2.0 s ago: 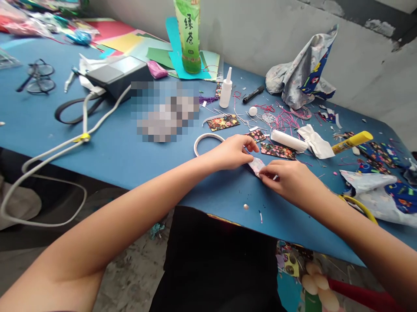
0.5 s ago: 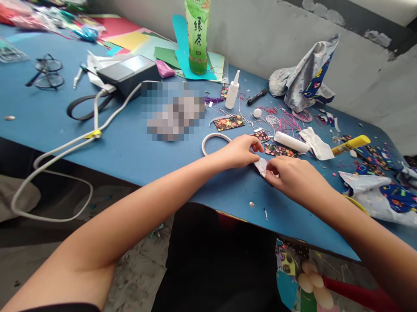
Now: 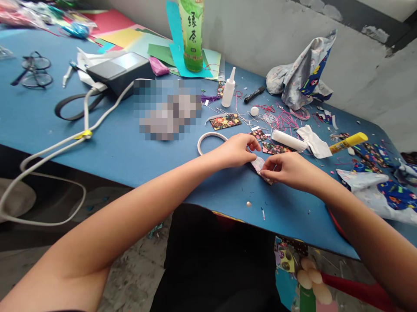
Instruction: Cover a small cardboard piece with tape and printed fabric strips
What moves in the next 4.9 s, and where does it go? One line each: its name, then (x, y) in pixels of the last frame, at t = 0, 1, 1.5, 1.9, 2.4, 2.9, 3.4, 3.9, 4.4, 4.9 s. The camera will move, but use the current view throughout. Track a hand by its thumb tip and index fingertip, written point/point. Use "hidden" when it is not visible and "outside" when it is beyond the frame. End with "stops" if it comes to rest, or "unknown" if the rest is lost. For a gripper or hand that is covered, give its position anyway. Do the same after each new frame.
right hand: (261, 173)/(263, 178) (261, 173)/(263, 178) (263, 174)/(264, 180) (264, 174)/(265, 180) (261, 173)/(264, 180) (263, 173)/(265, 180) (262, 171)/(265, 178) (263, 172)/(265, 178) (271, 160)/(272, 162) (260, 170)/(264, 177)

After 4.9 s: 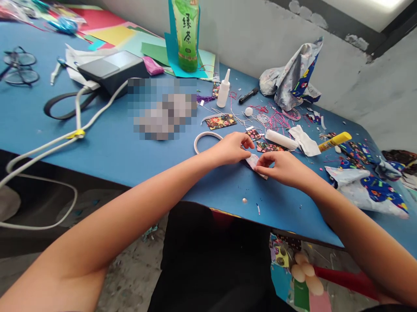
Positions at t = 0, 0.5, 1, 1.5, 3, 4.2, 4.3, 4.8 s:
right hand: (255, 168)/(259, 174) (254, 167)/(260, 175) (256, 169)/(259, 174) (255, 167)/(260, 175) (255, 167)/(252, 172) (257, 168)/(256, 172) (257, 170)/(257, 173) (261, 160)/(257, 168)

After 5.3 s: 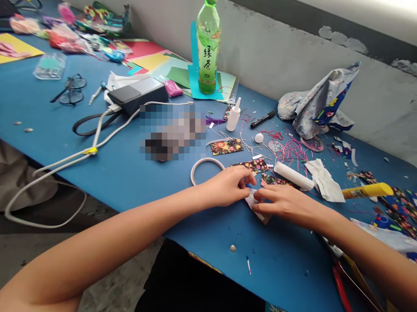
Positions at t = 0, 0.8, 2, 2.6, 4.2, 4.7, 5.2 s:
small cardboard piece with blue printed fabric: (254, 203) (251, 202) (253, 204) (249, 200) (266, 219) stops
left hand: (247, 190)/(254, 188) (245, 189)/(254, 188) (247, 190)/(254, 189) (246, 191)/(253, 189) (258, 159)/(260, 150) unknown
right hand: (261, 207)/(256, 210) (261, 207)/(257, 210) (260, 201)/(257, 210) (254, 209)/(254, 211) (257, 157)/(258, 150) (286, 148)/(288, 149) outside

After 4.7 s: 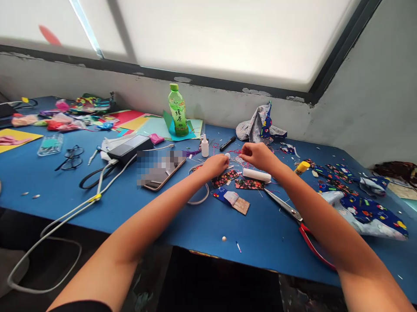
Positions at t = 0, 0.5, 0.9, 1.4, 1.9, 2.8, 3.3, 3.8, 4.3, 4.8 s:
thin white string: (235, 154) hidden hidden hidden hidden (262, 194) (262, 191) (262, 194) hidden hidden
right hand: (240, 155)/(241, 156) (299, 217)/(298, 226) (305, 261)/(310, 276) (307, 274)/(308, 285) (303, 276)/(303, 287) (261, 196)/(257, 188) (270, 193)/(268, 195) (260, 202)/(260, 205) (331, 250)/(327, 266) (348, 270)/(334, 277)

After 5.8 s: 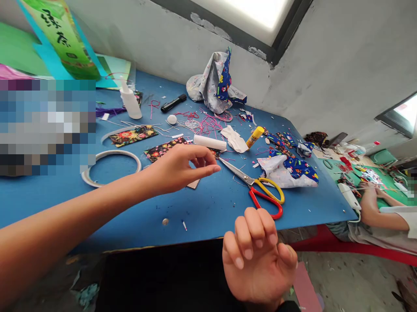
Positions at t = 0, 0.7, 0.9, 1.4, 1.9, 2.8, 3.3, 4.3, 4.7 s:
thin white string: hidden hidden hidden hidden (220, 166) (214, 165) (215, 167) (230, 182) (235, 179)
left hand: (221, 168)/(214, 172) (222, 169)/(214, 174) (222, 172)/(215, 176) (222, 173)/(217, 178) (218, 166)/(214, 171) (214, 160)/(208, 165) (214, 161)/(208, 167) (226, 181)/(222, 188) (223, 177)/(217, 185)
right hand: (283, 241)/(268, 246) (275, 237)/(262, 246) (293, 217)/(284, 225) (225, 155)/(202, 165) (218, 157)/(201, 179) (211, 167)/(211, 181) (215, 170)/(218, 183) (235, 184)/(242, 198) (249, 183)/(255, 194)

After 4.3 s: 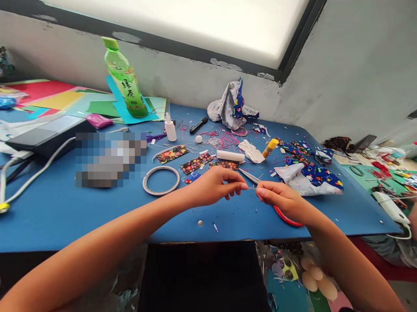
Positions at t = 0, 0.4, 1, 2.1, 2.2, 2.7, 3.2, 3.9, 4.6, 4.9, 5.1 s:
thin white string: (252, 188) (256, 186) (243, 199) (233, 207) (239, 205) (250, 204) (243, 194) (226, 206) (220, 187) (221, 186) (224, 187)
scissors with red and yellow handles: (265, 186) (265, 186) (265, 186) (265, 186) (265, 186) (265, 186) (265, 186) (273, 187) (261, 206) (257, 201) (256, 200)
left hand: (249, 187)/(246, 193) (246, 184)/(241, 191) (243, 197)/(235, 205) (220, 204)/(215, 211) (225, 194)/(224, 199) (255, 206)/(256, 223) (248, 202)/(248, 220) (222, 183)/(222, 202) (219, 178)/(226, 186) stops
right hand: (256, 189)/(264, 202) (268, 189)/(275, 200) (247, 204)/(245, 205) (241, 203)/(239, 207) (243, 202)/(241, 208) (255, 199)/(261, 210) (259, 185)/(254, 189) (283, 198)/(286, 193) (269, 230)/(270, 204) (263, 223)/(265, 196) (261, 220)/(265, 196)

